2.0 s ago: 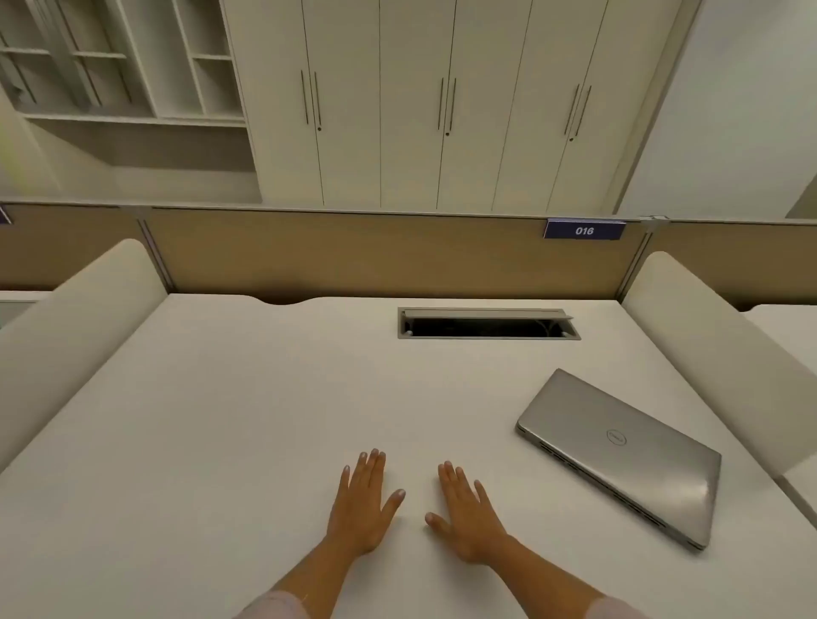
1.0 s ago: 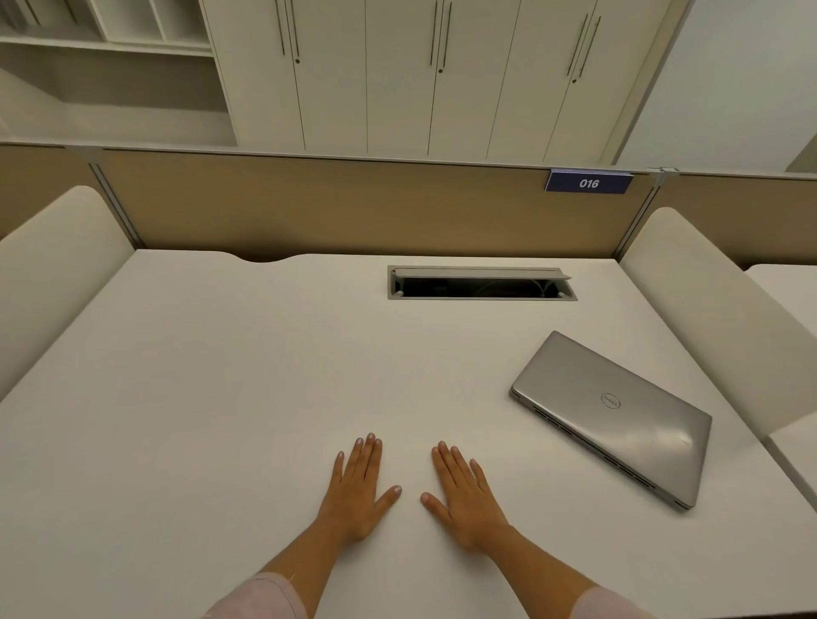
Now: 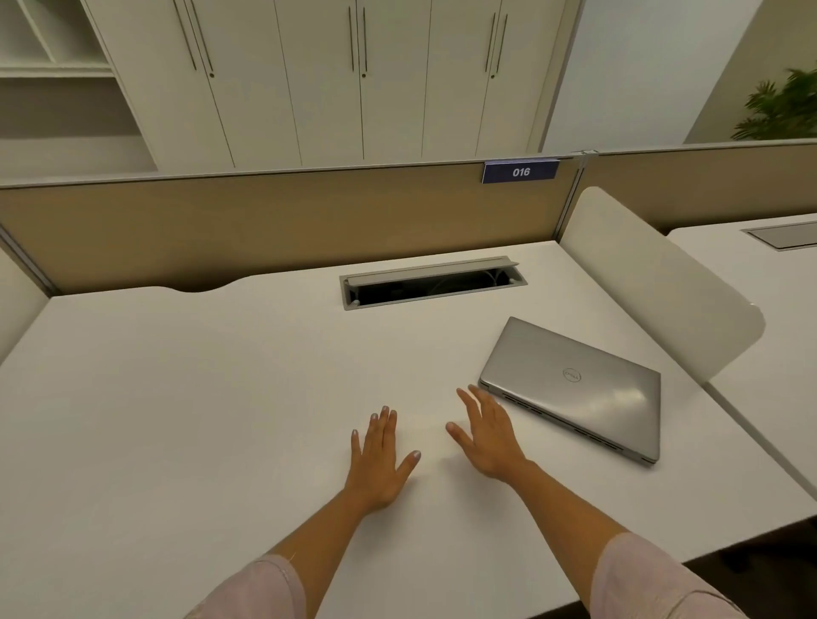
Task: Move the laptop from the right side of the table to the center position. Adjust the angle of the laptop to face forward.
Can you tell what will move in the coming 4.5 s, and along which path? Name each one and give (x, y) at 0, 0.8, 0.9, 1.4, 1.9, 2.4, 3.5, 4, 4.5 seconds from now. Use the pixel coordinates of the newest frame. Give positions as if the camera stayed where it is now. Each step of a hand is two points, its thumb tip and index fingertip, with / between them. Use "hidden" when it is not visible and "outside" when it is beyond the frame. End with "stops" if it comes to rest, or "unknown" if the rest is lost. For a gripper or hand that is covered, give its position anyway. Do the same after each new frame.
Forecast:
silver Dell laptop: (572, 379) (578, 373) (578, 373) (581, 377) (540, 385) (459, 394) (409, 410) stops
left hand: (415, 449)/(389, 411) (513, 379)/(486, 357) (522, 375)/(492, 354) (531, 361)/(481, 351) (483, 383)/(448, 393) (400, 405)/(366, 414) (357, 447)/(326, 486) (365, 459)/(344, 488) (371, 458)/(335, 483)
right hand: (450, 421)/(460, 388) (610, 391)/(634, 378) (623, 391)/(654, 384) (622, 383)/(655, 380) (604, 365)/(618, 369) (517, 356)/(527, 359) (425, 362)/(443, 343) (427, 382)/(443, 353) (434, 384)/(444, 361)

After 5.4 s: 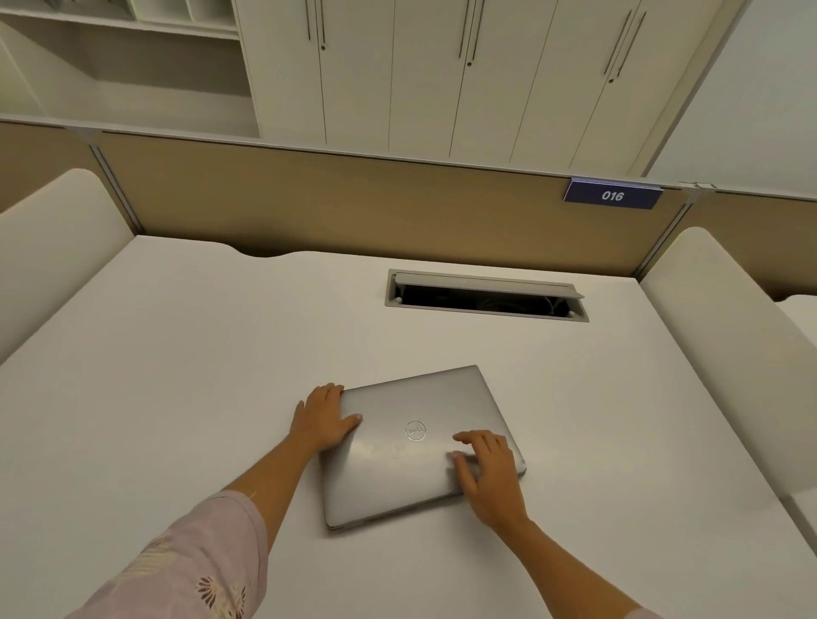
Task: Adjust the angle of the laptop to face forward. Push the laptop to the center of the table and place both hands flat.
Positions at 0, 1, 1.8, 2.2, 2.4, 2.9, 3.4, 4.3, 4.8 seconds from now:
silver Dell laptop: (416, 438) (435, 444) (505, 462) (506, 461) (504, 460) (506, 462) (488, 465) (413, 434) (410, 434)
left hand: (361, 412)/(340, 387) (386, 448)/(347, 444) (499, 547)/(455, 568) (466, 405)/(450, 398) (465, 403)/(447, 380) (472, 405)/(444, 377) (454, 423)/(415, 393) (367, 451)/(312, 423) (399, 487)/(393, 435)
right hand: (458, 452)/(454, 440) (512, 448)/(505, 444) (476, 439)/(474, 426) (544, 479)/(550, 459) (593, 503)/(618, 490) (573, 553)/(570, 561) (575, 515)/(576, 526) (494, 410)/(491, 429) (427, 487)/(428, 449)

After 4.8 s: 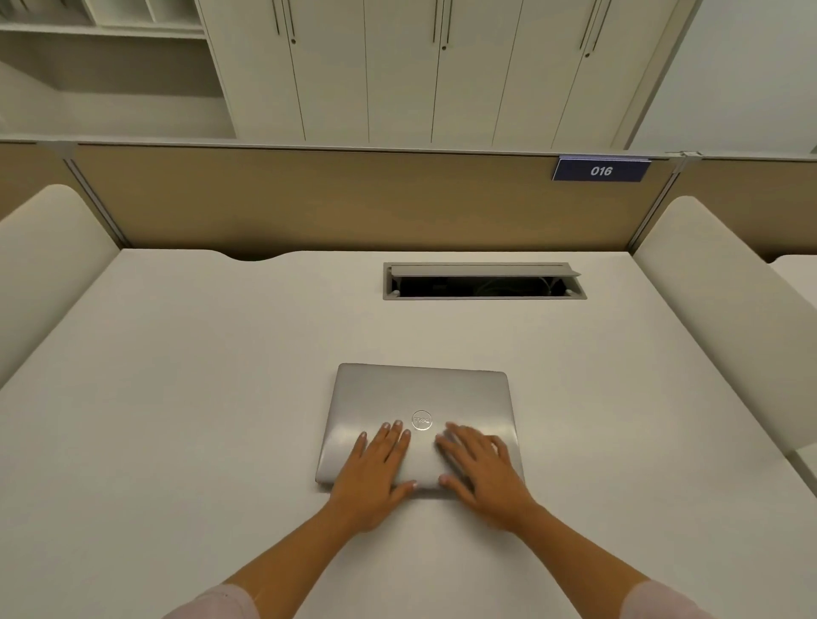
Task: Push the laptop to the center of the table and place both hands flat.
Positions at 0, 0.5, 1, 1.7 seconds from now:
silver Dell laptop: (421, 424) (421, 419) (419, 396) (419, 391)
left hand: (416, 477)/(405, 426) (414, 483)/(408, 429) (411, 450)/(409, 400) (406, 444)/(402, 401)
right hand: (443, 474)/(440, 437) (450, 484)/(437, 448) (447, 447)/(432, 415) (450, 444)/(436, 411)

